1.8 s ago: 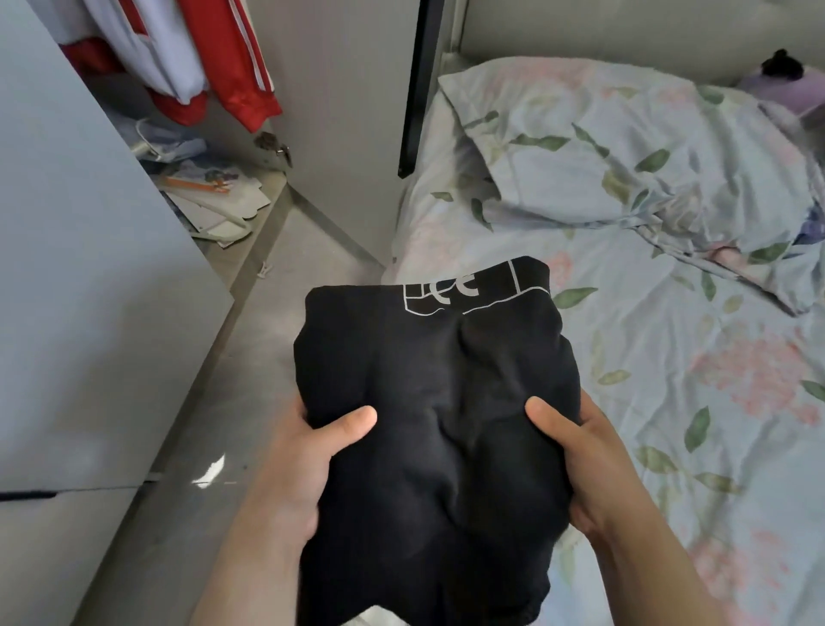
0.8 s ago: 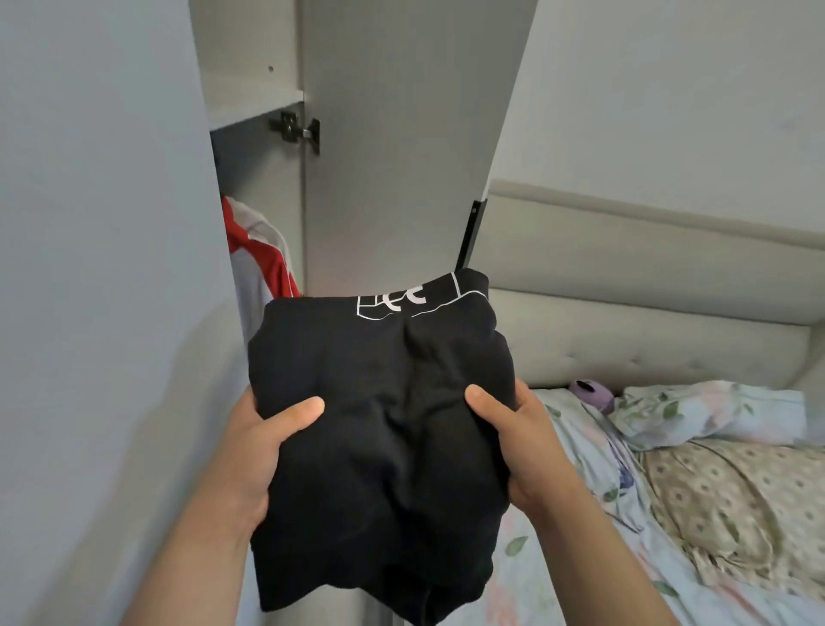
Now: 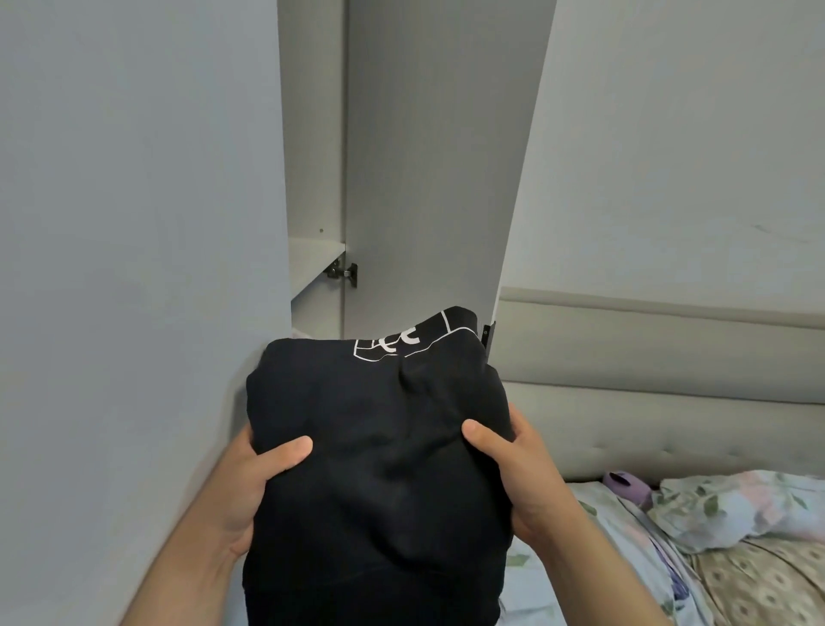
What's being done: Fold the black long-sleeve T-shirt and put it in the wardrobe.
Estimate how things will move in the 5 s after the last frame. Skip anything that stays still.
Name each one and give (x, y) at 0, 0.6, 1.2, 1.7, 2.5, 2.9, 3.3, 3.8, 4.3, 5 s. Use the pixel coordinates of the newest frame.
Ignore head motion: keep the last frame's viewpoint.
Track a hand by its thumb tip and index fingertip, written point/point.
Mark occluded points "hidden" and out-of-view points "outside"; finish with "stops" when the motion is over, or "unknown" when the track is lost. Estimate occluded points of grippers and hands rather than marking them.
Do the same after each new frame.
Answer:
black long-sleeve T-shirt: (379, 475) (408, 334) (385, 272) (364, 223) (295, 268) (319, 251) (311, 240) (304, 242) (290, 234) (278, 236)
left hand: (314, 453)/(307, 406) (356, 355)/(343, 319) (341, 284)/(326, 264) (331, 220)/(331, 205) (366, 300)/(356, 298) (353, 252)/(357, 258) (312, 218)/(332, 218) (280, 210)/(246, 233) (254, 197)/(191, 199) (313, 260)/(269, 234)
right hand: (457, 427)/(460, 398) (448, 334)/(444, 312) (418, 267)/(419, 242) (381, 213)/(384, 187) (323, 226)/(316, 229) (334, 221)/(319, 226) (330, 238)/(325, 227) (324, 240)/(336, 222) (294, 235)/(311, 235) (322, 233)/(317, 228)

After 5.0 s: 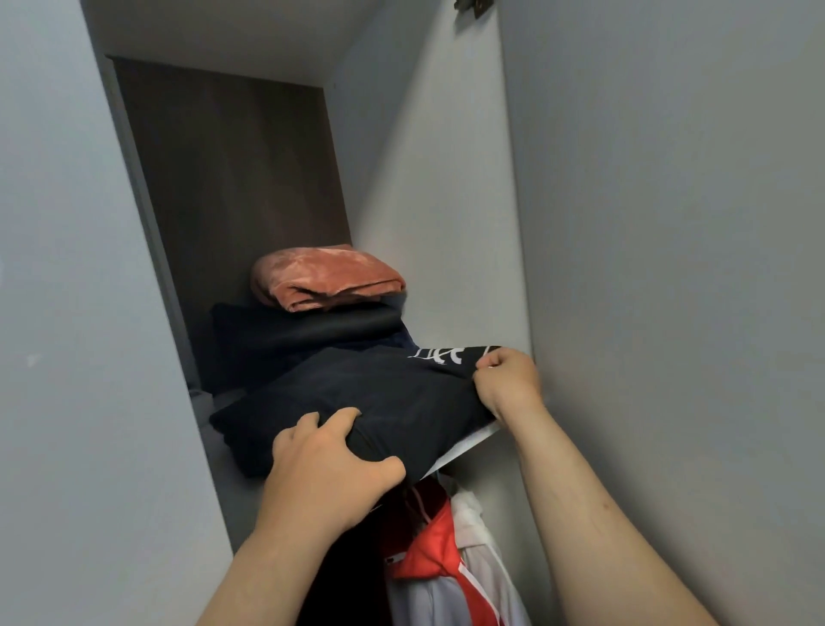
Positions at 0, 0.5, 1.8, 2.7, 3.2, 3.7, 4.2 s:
black long-sleeve T-shirt: (367, 403) (385, 399) (365, 402) (361, 387) (382, 420) (382, 420) hidden
left hand: (394, 456)/(356, 400) (387, 427)/(358, 428) (383, 391)/(348, 374) (419, 427)/(390, 391) outside/(513, 547) outside unknown
right hand: (486, 377)/(474, 370) (488, 365)/(495, 349) (384, 371)/(389, 364) (455, 397)/(457, 380) outside/(624, 545) unknown

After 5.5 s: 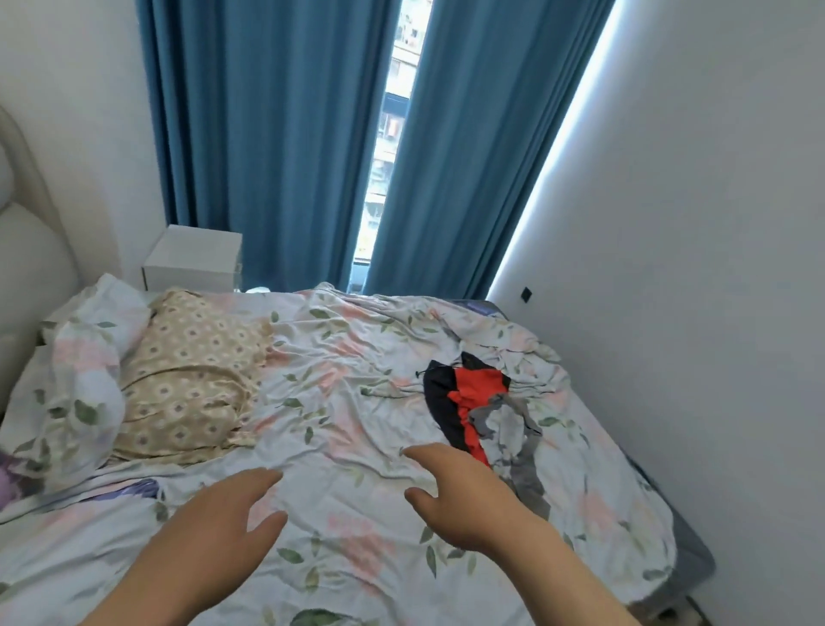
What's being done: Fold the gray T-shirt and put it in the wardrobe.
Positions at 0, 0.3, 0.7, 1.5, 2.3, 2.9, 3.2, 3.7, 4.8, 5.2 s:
gray printed T-shirt: (512, 445) (512, 445) (512, 445) (512, 445) (512, 445) (518, 451) (522, 451) (551, 442) (540, 393) (534, 343)
left hand: (288, 498)/(286, 455) (421, 470)/(415, 433) (534, 473)/(523, 444) (550, 474)/(540, 452) (557, 493)/(545, 486) (520, 529)/(508, 536) (515, 524)/(520, 521) (520, 463)/(523, 460) (542, 295)/(551, 292) (551, 256)/(570, 227)
right hand: (405, 481)/(401, 437) (527, 488)/(520, 450) (642, 499)/(626, 470) (675, 513)/(663, 485) (611, 505)/(599, 493) (530, 509)/(530, 494) (539, 492)/(538, 497) (577, 470)/(582, 472) (598, 326)/(614, 344) (649, 261)/(650, 286)

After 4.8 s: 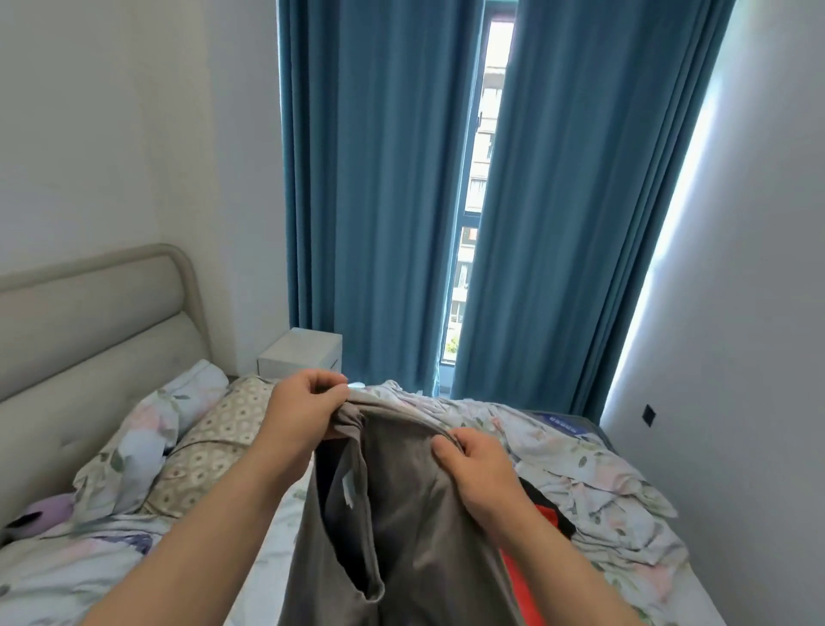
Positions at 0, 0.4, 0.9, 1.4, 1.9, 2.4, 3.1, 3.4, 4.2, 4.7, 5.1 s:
gray printed T-shirt: (400, 523) (374, 448) (294, 446) (268, 448) (312, 419) (277, 418) (337, 347) (320, 332) (248, 328) (224, 395) (190, 471)
left hand: (344, 385)/(348, 383) (298, 338)/(317, 308) (325, 337)/(345, 314) (226, 292)/(230, 292) (262, 223)/(282, 217) (214, 181)/(244, 167) (122, 203)/(140, 214) (110, 147)/(110, 160) outside outside outside
right hand: (431, 436)/(444, 464) (380, 346)/(396, 379) (290, 414)/(260, 404) (318, 385)/(314, 396) (345, 399)/(338, 370) (342, 459)/(349, 465) (469, 154)/(475, 193) (462, 139)/(464, 161) (417, 136)/(428, 163) (426, 176)/(432, 200) (361, 227)/(363, 244)

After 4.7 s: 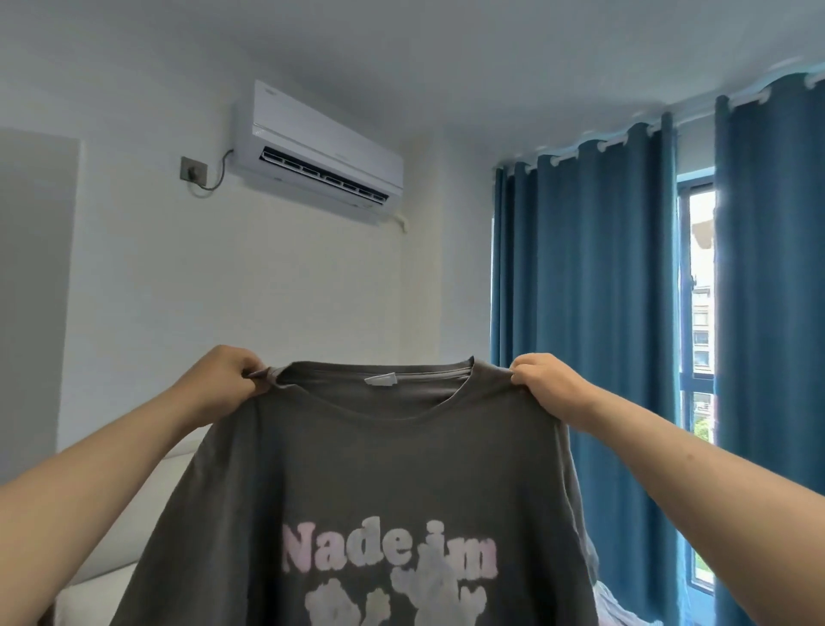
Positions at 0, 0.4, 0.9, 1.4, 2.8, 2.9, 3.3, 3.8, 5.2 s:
gray printed T-shirt: (380, 510) (354, 558) outside outside outside outside outside outside outside
left hand: (268, 384)/(255, 394) (253, 411)/(234, 439) (264, 559)/(254, 581) outside outside outside outside outside outside
right hand: (509, 377)/(518, 392) (477, 406)/(477, 419) (463, 511)/(470, 524) outside outside outside outside outside outside

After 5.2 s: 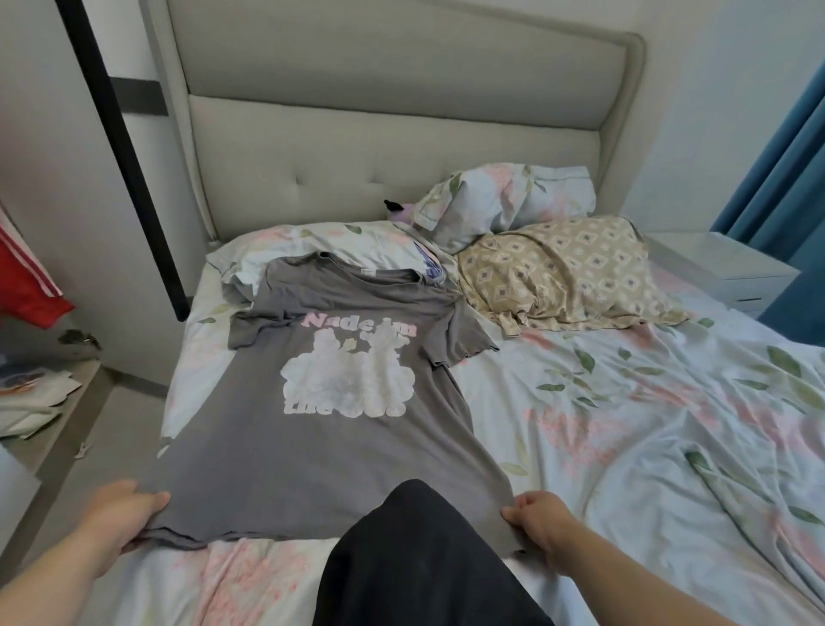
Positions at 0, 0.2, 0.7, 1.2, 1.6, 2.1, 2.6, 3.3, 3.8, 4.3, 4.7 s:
gray printed T-shirt: (346, 400) (348, 385) (352, 377) (348, 355) (371, 339) (403, 308) (402, 308) (386, 319) (394, 329) (399, 338) (404, 336)
left hand: (169, 502)/(165, 501) (156, 492)/(152, 493) (322, 411)/(307, 388) (435, 358)/(416, 331) (431, 371)/(415, 360) (453, 349)/(435, 337) (500, 326)/(508, 316) (425, 311)/(433, 308) (467, 302)/(452, 296) (466, 280)/(456, 282) (472, 274)/(472, 276)
right hand: (506, 525)/(520, 522) (511, 509)/(522, 508) (463, 436)/(466, 430) (477, 346)/(476, 352) (487, 322)/(486, 319) (511, 300)/(510, 295) (520, 304)/(521, 294) (460, 321)/(452, 311) (447, 331)/(462, 333) (479, 339)/(483, 338) (479, 335)/(488, 336)

